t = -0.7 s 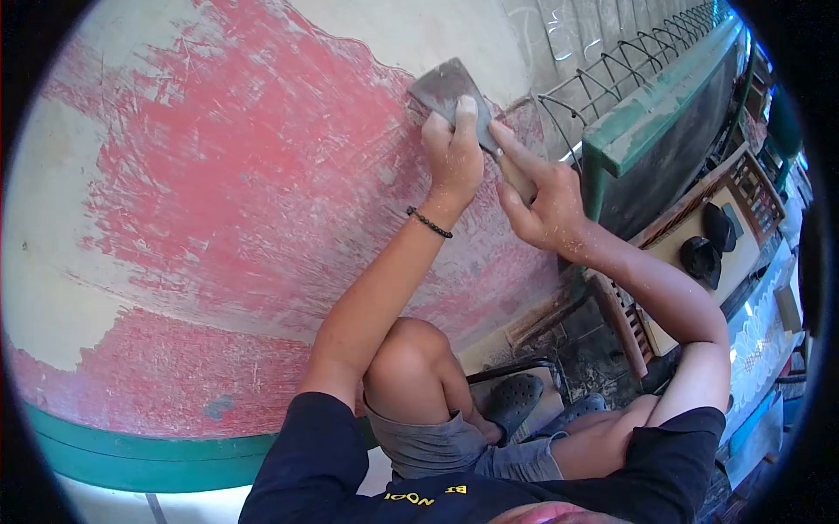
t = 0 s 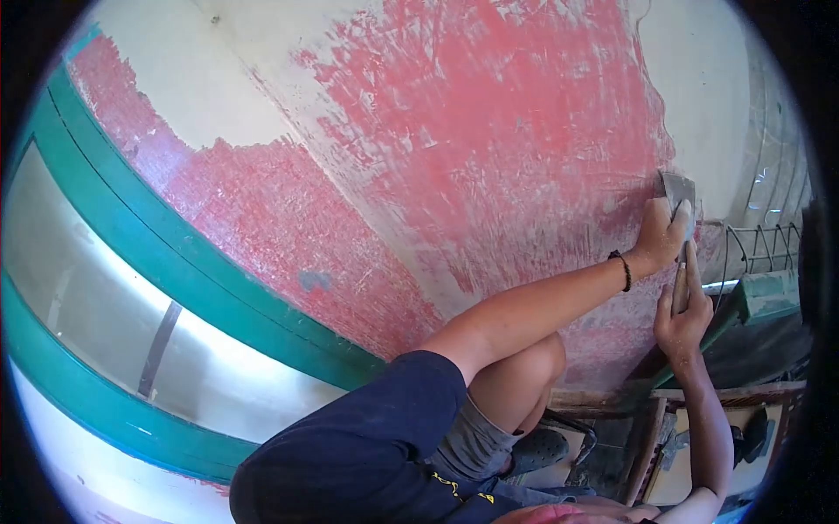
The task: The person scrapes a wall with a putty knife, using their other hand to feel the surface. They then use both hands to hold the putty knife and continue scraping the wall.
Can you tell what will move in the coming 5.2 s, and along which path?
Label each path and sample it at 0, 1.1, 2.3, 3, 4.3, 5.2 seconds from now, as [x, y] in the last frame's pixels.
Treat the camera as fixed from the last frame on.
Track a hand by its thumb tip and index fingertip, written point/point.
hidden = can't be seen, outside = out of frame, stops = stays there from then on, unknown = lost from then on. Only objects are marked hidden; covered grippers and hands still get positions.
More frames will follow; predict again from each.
metal putty knife with wooden handle: [684, 210] [692, 218] [688, 238] [684, 221] [699, 232] [712, 202]
left hand: [686, 200]/[679, 226] [692, 201]/[688, 208] [688, 220]/[685, 219] [683, 205]/[680, 213] [694, 220]/[684, 228] [712, 187]/[705, 182]
right hand: [674, 283]/[693, 237] [679, 291]/[704, 237] [668, 304]/[694, 254] [675, 302]/[698, 248] [691, 307]/[714, 251] [702, 267]/[722, 218]

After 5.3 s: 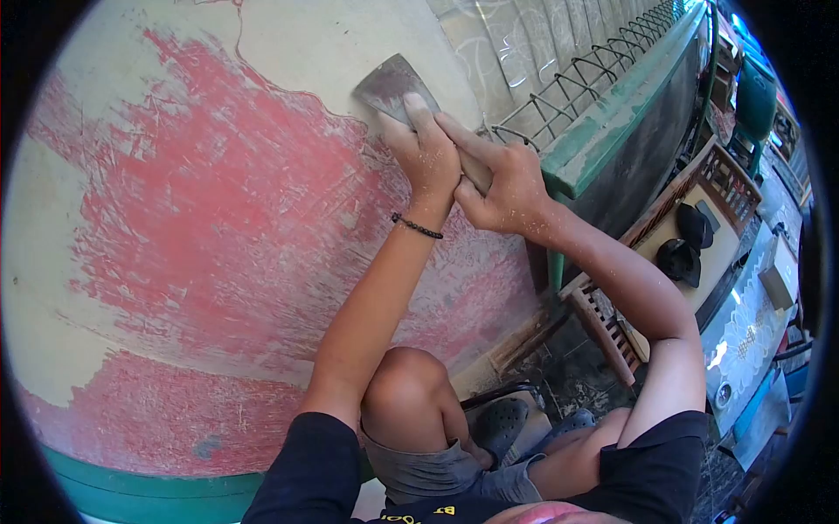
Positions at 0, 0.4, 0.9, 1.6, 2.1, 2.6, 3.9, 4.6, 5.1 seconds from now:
metal putty knife with wooden handle: [425, 111] [452, 181] [444, 181] [446, 188] [421, 139] [420, 136] [423, 142] [398, 105] [422, 150]
left hand: [411, 95]/[411, 98] [440, 170]/[441, 170] [441, 173]/[441, 171] [435, 174]/[448, 186] [407, 126]/[425, 132] [401, 116]/[416, 124] [415, 132]/[430, 142] [377, 92]/[398, 105] [415, 147]/[431, 157]
right hand: [460, 181]/[443, 119] [480, 244]/[465, 188] [479, 243]/[461, 187] [482, 249]/[462, 192] [462, 204]/[437, 143] [456, 196]/[432, 139] [468, 208]/[444, 150] [451, 170]/[420, 107] [466, 220]/[440, 162]

